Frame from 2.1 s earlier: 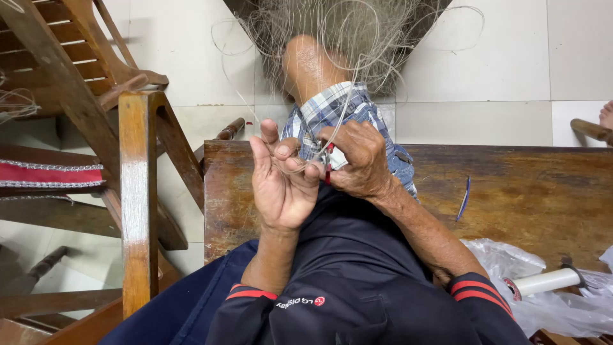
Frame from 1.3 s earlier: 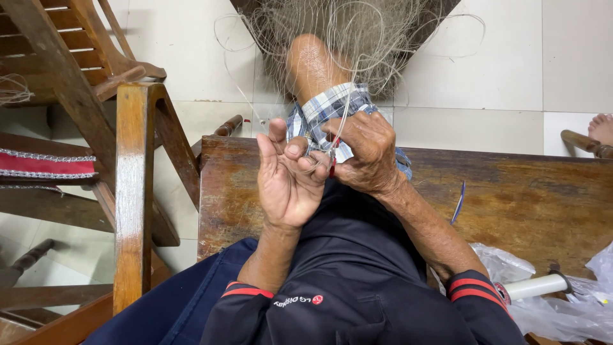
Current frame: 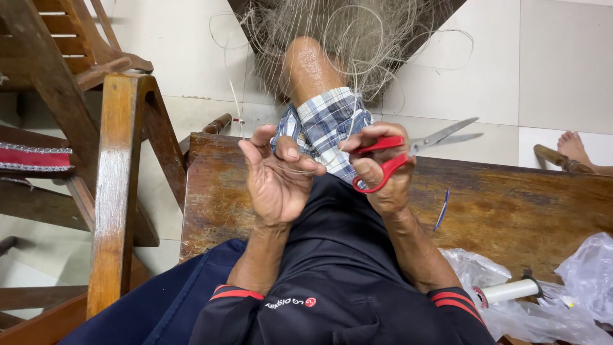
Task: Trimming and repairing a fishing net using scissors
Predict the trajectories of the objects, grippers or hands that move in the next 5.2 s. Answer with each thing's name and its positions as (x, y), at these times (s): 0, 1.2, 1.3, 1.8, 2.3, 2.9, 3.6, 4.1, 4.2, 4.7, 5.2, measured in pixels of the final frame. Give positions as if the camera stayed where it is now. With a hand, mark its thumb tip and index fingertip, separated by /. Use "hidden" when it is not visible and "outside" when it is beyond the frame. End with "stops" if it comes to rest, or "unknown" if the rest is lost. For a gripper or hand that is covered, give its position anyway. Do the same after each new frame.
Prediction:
red-handled scissors: (407, 150) (472, 128) (480, 126) (534, 116) (601, 97) (556, 109) (560, 113) (552, 110) (551, 110) (511, 102) (466, 157)
clear nylon fishing net strands: (311, 171) (341, 139) (338, 136) (355, 130) (383, 122) (369, 121) (402, 140) (407, 137) (408, 137) (388, 140) (365, 134)
left hand: (243, 149)/(267, 127) (253, 123)/(275, 109) (246, 122)/(267, 109) (244, 118)/(269, 108) (278, 111)/(299, 105) (231, 117)/(250, 90) (335, 124)/(371, 129) (369, 127)/(386, 129) (370, 128)/(384, 128) (378, 134)/(381, 134) (372, 128)/(374, 130)
right hand: (355, 161)/(369, 131) (436, 137)/(438, 109) (447, 134)/(449, 107) (508, 123)/(506, 99) (580, 102)/(567, 77) (535, 120)/(524, 91) (538, 135)/(520, 103) (531, 130)/(514, 100) (531, 129)/(514, 99) (497, 109)/(478, 90) (430, 169)/(431, 143)

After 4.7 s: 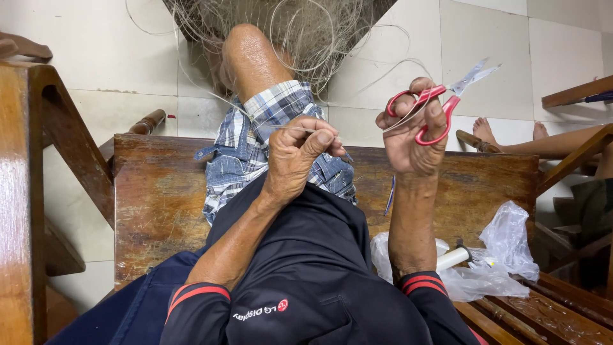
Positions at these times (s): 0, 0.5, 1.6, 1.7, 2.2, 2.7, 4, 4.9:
red-handled scissors: (447, 97) (411, 148) (370, 140) (369, 139) (366, 138) (365, 138) (414, 163) (450, 136)
clear nylon fishing net strands: (340, 136) (318, 131) (328, 134) (327, 134) (328, 133) (328, 133) (332, 138) (333, 131)
left hand: (331, 131)/(333, 130) (325, 125)/(327, 126) (332, 125)/(334, 131) (331, 125)/(333, 132) (331, 124)/(335, 132) (331, 123)/(337, 129) (328, 124)/(332, 123) (294, 110)/(313, 96)
right hand: (436, 104)/(419, 85) (380, 161)/(379, 136) (380, 129)/(377, 119) (378, 128)/(376, 119) (378, 128)/(374, 124) (366, 128)/(368, 120) (367, 187)/(380, 139) (433, 151)/(425, 117)

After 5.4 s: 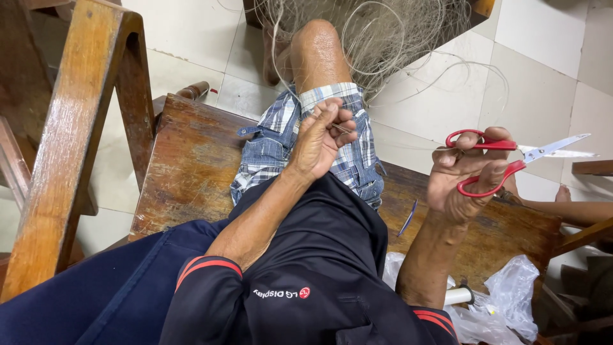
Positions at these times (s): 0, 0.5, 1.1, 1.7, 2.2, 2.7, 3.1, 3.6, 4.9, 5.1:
red-handled scissors: (519, 156) (531, 152) (522, 143) (522, 141) (500, 131) (461, 108) (453, 117) (446, 146) (345, 118) (343, 118)
clear nylon fishing net strands: (383, 140) (376, 142) (369, 136) (359, 135) (351, 131) (322, 121) (317, 119) (304, 126) (293, 115) (293, 115)
left hand: (335, 108)/(340, 102) (291, 100)/(321, 99) (286, 90)/(304, 87) (291, 81)/(306, 86) (264, 93)/(276, 97) (281, 106)/(292, 105) (290, 116)/(300, 113) (307, 134)/(314, 131) (286, 122)/(297, 122) (287, 121)/(298, 122)
right hand: (503, 161)/(497, 134) (517, 160)/(512, 131) (508, 152)/(497, 124) (505, 147)/(497, 123) (484, 138)/(475, 116) (454, 108)/(442, 96) (446, 118)/(432, 106) (405, 153)/(424, 135) (352, 124)/(361, 110) (349, 124)/(358, 109)

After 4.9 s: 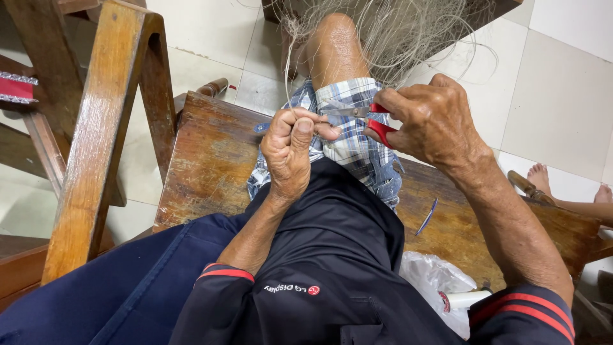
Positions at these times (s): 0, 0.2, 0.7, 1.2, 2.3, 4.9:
red-handled scissors: (365, 114) (363, 114) (359, 117) (398, 119) (408, 178) (581, 154)
clear nylon fishing net strands: (311, 112) (311, 112) (309, 113) (298, 113) (345, 138) (373, 61)
left hand: (304, 119)/(316, 119) (305, 119)/(317, 119) (304, 119)/(317, 119) (301, 120)/(313, 119) (317, 115)/(324, 116) outside
right hand: (372, 121)/(382, 106) (369, 120)/(379, 105) (365, 122)/(376, 110) (371, 131)/(395, 110) (368, 200)/(386, 150) (555, 156)/(555, 125)

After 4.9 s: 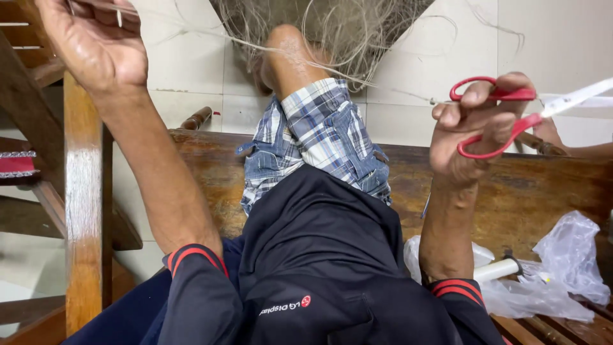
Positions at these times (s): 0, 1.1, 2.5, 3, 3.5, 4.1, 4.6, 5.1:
red-handled scissors: (534, 107) (500, 121) (527, 130) (509, 132) (530, 125) (542, 116) (536, 114) (544, 114)
clear nylon fishing net strands: (306, 65) (331, 120) (341, 117) (340, 100) (337, 103) (336, 128) (344, 121) (358, 122)
left hand: outside (199, 100)/(207, 102) (204, 93)/(210, 91) (233, 111)/(237, 106) (197, 109)/(214, 102) (191, 120)/(207, 111) (243, 126)/(244, 124) (281, 131)/(272, 132)
right hand: (509, 116)/(505, 83) (482, 118)/(481, 107) (506, 132)/(506, 112) (493, 129)/(490, 113) (512, 123)/(506, 112) (523, 113)/(518, 102) (513, 111)/(511, 101) (521, 112)/(518, 100)

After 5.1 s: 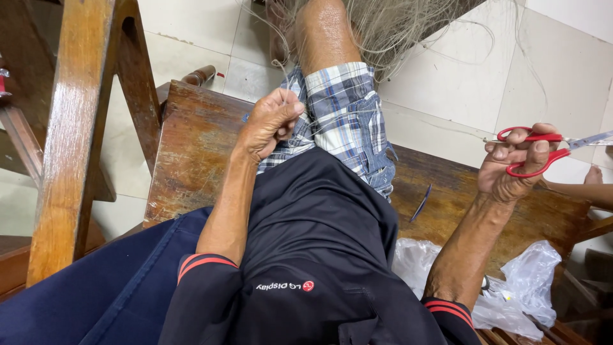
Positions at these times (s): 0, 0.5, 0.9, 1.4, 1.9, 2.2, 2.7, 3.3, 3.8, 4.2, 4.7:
red-handled scissors: (563, 145) (555, 144) (512, 137) (442, 121) (448, 144) (377, 92) (409, 92) (432, 100) (429, 115) (417, 107) (406, 95)
clear nylon fishing net strands: (383, 115) (380, 113) (350, 109) (322, 120) (283, 117) (294, 122) (306, 110) (316, 112) (321, 117) (313, 123) (315, 110)
left hand: (303, 107)/(293, 106) (282, 96)/(287, 106) (251, 91)/(263, 98) (238, 84)/(250, 91) (237, 86)/(249, 94) (245, 90)/(257, 98) (246, 82)/(257, 89) (237, 63)/(249, 76) (241, 54)/(253, 66) (237, 51)/(251, 60) (245, 41)/(258, 55)
right hand: (543, 138)/(541, 126) (533, 137)/(531, 127) (498, 134)/(494, 123) (438, 118)/(425, 109) (431, 154)/(425, 132) (359, 100)/(352, 83) (402, 102)/(387, 80) (423, 112)/(406, 92) (412, 129)/(401, 107) (403, 120)/(390, 100) (389, 110)/(379, 91)

